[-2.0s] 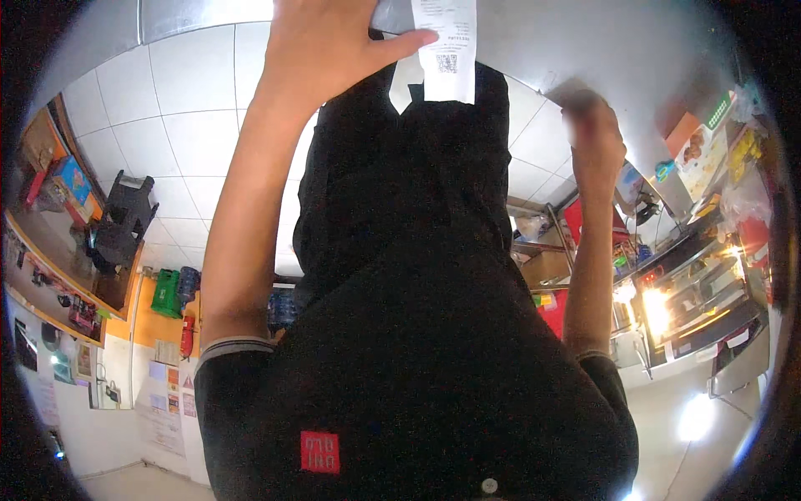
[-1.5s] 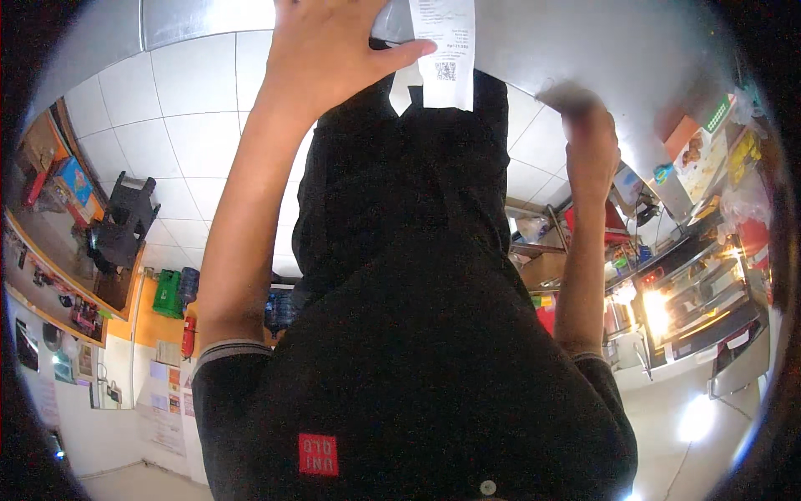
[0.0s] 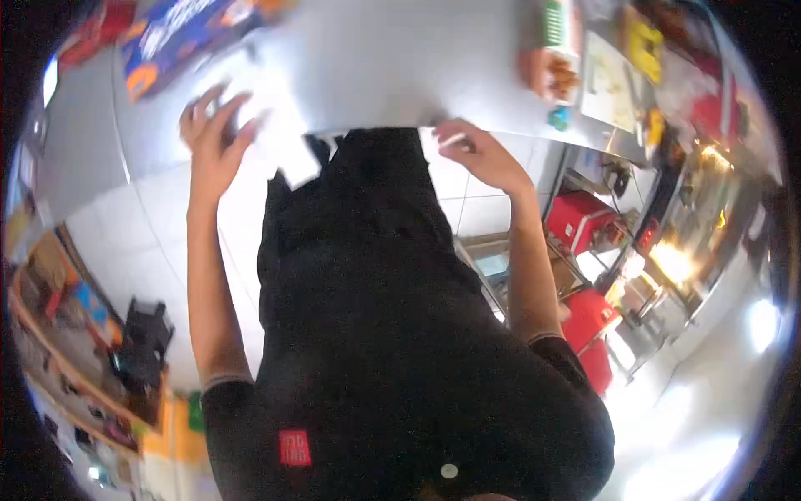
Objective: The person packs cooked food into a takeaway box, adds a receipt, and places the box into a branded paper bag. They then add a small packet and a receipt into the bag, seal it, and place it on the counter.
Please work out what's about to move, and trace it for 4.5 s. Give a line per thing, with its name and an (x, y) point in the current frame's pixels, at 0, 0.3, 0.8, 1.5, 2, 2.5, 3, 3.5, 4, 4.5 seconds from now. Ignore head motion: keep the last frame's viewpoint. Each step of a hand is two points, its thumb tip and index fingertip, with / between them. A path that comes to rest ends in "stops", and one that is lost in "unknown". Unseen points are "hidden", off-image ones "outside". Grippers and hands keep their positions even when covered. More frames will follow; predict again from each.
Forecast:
white takeaway box with yellow lettering: (554, 60) (554, 60) (478, 43) (445, 37) (436, 56) (449, 67) (456, 57) (239, 184) (152, 287) (83, 218)
red tape dispenser: (95, 34) (95, 34) (95, 34) (95, 34) (95, 34) (95, 34) (95, 34) (95, 34) (103, 20) (97, 39)
left hand: (260, 126)/(251, 94) (351, 98)/(354, 94) (442, 40)/(442, 6) (393, 8)/outside (378, 57)/(372, 48) (445, 102)/(435, 53) (438, 82)/(442, 41) (288, 200)/(233, 162) (184, 269)/(144, 258) (119, 214)/(87, 184)
right hand: (449, 148)/(444, 136) (582, 120)/(575, 110) (514, 38)/(500, 32) (480, 17)/(475, 3) (477, 60)/(461, 62) (465, 84)/(461, 72) (473, 67)/(461, 58) (245, 146)/(249, 146) unknown

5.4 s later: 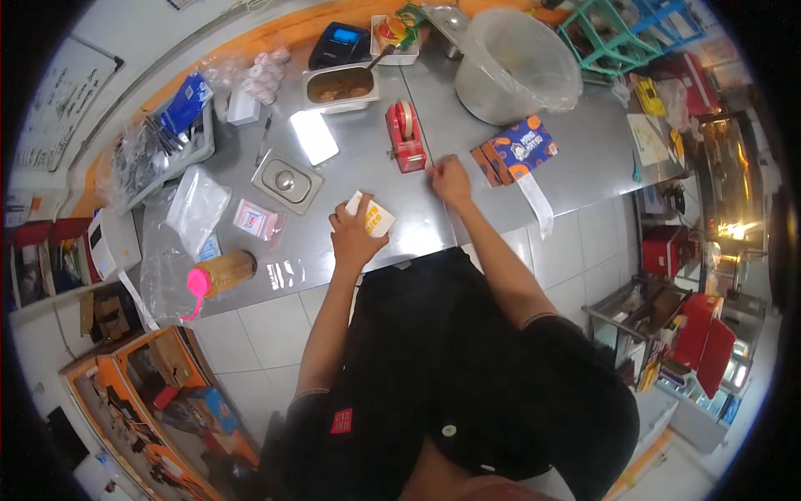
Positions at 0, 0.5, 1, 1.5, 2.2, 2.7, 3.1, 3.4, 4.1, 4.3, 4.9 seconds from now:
white takeaway box with yellow lettering: (370, 217) (379, 223) (372, 224) (359, 229) stops
blue and orange Mang Katsu box: (519, 148) (519, 148) (519, 148) (519, 148) (535, 160) (520, 186) (451, 208) (459, 208) (492, 205) stops
blue and orange Mang Katsu box: hidden hidden hidden hidden hidden (497, 149) (497, 149) (497, 149) (494, 150) (489, 147) (490, 164)
left hand: (387, 238)/(371, 197) (390, 231)/(371, 191) (383, 248)/(372, 203) (432, 223)/(429, 192) (507, 180)/(509, 132) (497, 222)/(495, 162) (419, 247)/(425, 202) (443, 249)/(435, 204) (495, 193)/(496, 164) (496, 177)/(491, 135) (510, 179)/(486, 142)
right hand: (431, 170)/(438, 176) (394, 230)/(409, 231) (410, 150)/(406, 156) (456, 199)/(456, 205) (528, 169)/(526, 183) (512, 168)/(510, 164) (414, 152)/(405, 150) (388, 150)/(384, 155) (529, 154)/(525, 162) (533, 172)/(525, 181) (506, 175)/(502, 178)

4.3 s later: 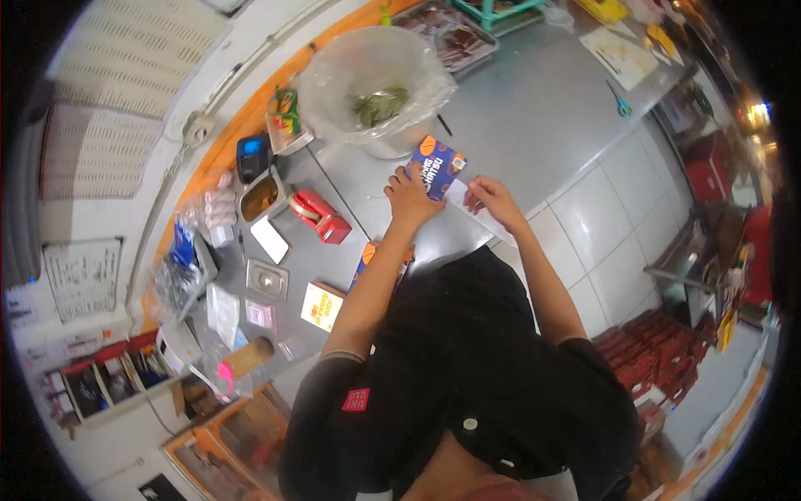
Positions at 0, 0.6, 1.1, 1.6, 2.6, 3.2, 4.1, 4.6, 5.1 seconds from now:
blue and orange Mang Katsu box: (373, 261) (373, 261) (373, 261) (361, 286) hidden hidden (367, 260) stops
blue and orange Mang Katsu box: (433, 169) (436, 189) (431, 173) (425, 183) (415, 188) stops
clear plastic bag: hidden hidden hidden hidden (221, 314) (220, 315) (170, 350) (169, 384) (275, 344)
left hand: (441, 202)/(415, 163) (442, 206)/(415, 172) (440, 210)/(414, 165) (409, 288)/(382, 249) (311, 363)/(313, 359) (227, 306)/(213, 311) (177, 347)/(165, 343) (167, 365)/(165, 362) (229, 316)/(233, 328)
right hand: (472, 182)/(469, 195) (452, 195)/(451, 199) (451, 212)/(456, 219) (442, 209)/(436, 204) (233, 308)/(228, 305) (218, 289)/(219, 287) (153, 320)/(146, 317) (162, 359)/(158, 357) (292, 325)/(294, 327)

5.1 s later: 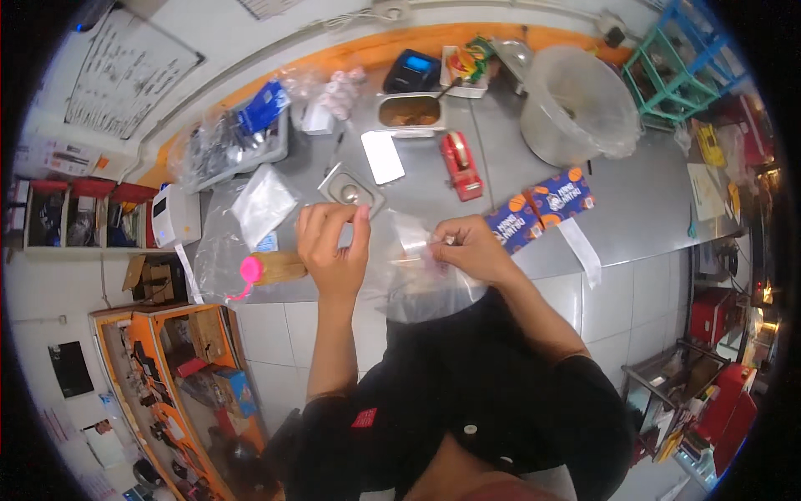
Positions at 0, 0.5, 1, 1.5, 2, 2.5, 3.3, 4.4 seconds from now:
white takeaway box with yellow lettering: (417, 252) (417, 252) (417, 252) (417, 252) (420, 199) stops
blue and orange Mang Katsu box: (511, 227) (511, 227) (511, 227) (511, 227) (511, 227) (489, 231) (428, 278) (465, 257)
clear plastic bag: (419, 266) (444, 277) (413, 257) (373, 285) (381, 284) (416, 276) (417, 281) (486, 256)
left hand: (363, 201)/(357, 219) (452, 277)/(441, 283) (338, 285)/(328, 278) (338, 311)/(323, 275) (357, 319)/(344, 302) (394, 297)/(400, 290) (365, 290)/(380, 292) (433, 277)/(432, 250)
right hand: (428, 254)/(425, 258) (429, 297)/(429, 283) (482, 209)/(501, 209) (416, 292)/(392, 260) (461, 241)/(429, 199) (511, 244)/(485, 200) (452, 286)/(408, 252) (450, 268)/(433, 243)

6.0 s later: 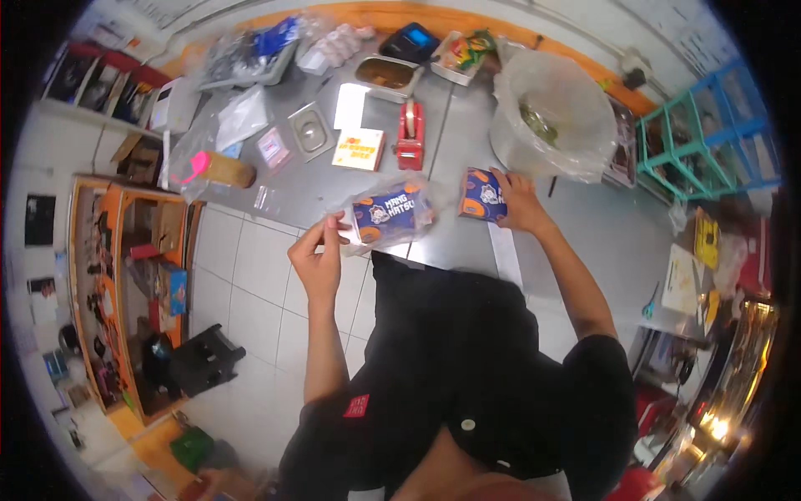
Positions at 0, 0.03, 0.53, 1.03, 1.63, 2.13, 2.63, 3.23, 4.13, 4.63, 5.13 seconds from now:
white takeaway box with yellow lettering: (359, 149) (359, 149) (359, 149) (359, 149) (351, 133) (382, 206) (469, 193) (508, 221) (509, 205) stops
blue and orange Mang Katsu box: (491, 195) (490, 193) (373, 182) (404, 211) (433, 200) stops
clear plastic bag: (382, 215) (383, 214) (365, 227) (385, 216) (406, 211) (404, 221) (440, 198) (461, 226) (459, 234) (506, 215) (506, 215)
left hand: (332, 220)/(338, 211) (333, 222)/(338, 214) (335, 218)/(324, 196) (345, 221)/(336, 200) (346, 240)/(340, 219) (355, 234)/(330, 204) (410, 202)/(402, 161) (459, 227)/(453, 189) (441, 212)/(443, 192) (381, 189)/(389, 194) (268, 58)/(265, 55)
right hand: (503, 220)/(491, 169) (503, 219)/(494, 168) (375, 226)/(386, 155) (400, 218)/(381, 198) (357, 141)/(359, 114) (417, 229)/(374, 178) (513, 208)/(484, 166) (519, 238)/(525, 191) (578, 252)/(576, 248) (455, 269)/(450, 267) (356, 218)/(355, 215)

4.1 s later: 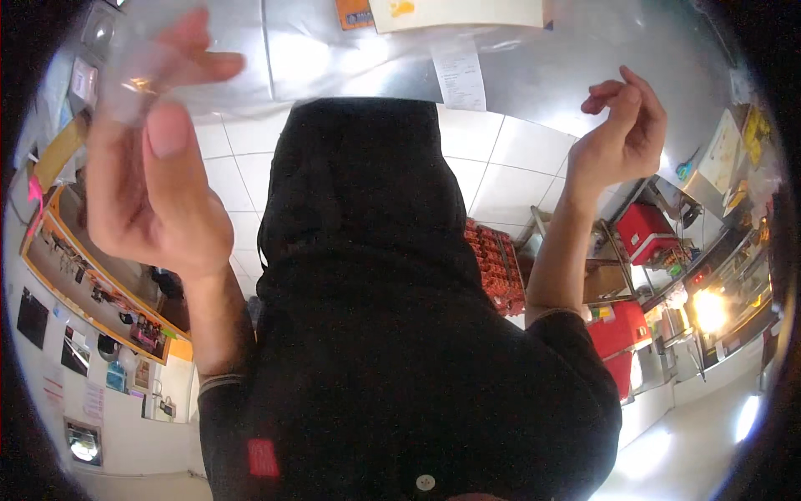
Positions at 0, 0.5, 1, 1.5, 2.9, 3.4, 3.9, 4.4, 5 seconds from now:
clear plastic bag: (338, 38) outside stops
left hand: (153, 96)/(163, 23) (101, 100)/(117, 94) unknown
right hand: (631, 86)/(625, 71) (311, 150)/(299, 149) (167, 98)/(167, 93) (338, 102)/(338, 105) (387, 97)/(387, 90) (384, 99)/(383, 97) (386, 103)/(385, 103) (385, 100)/(384, 103) (269, 42)/(269, 48)

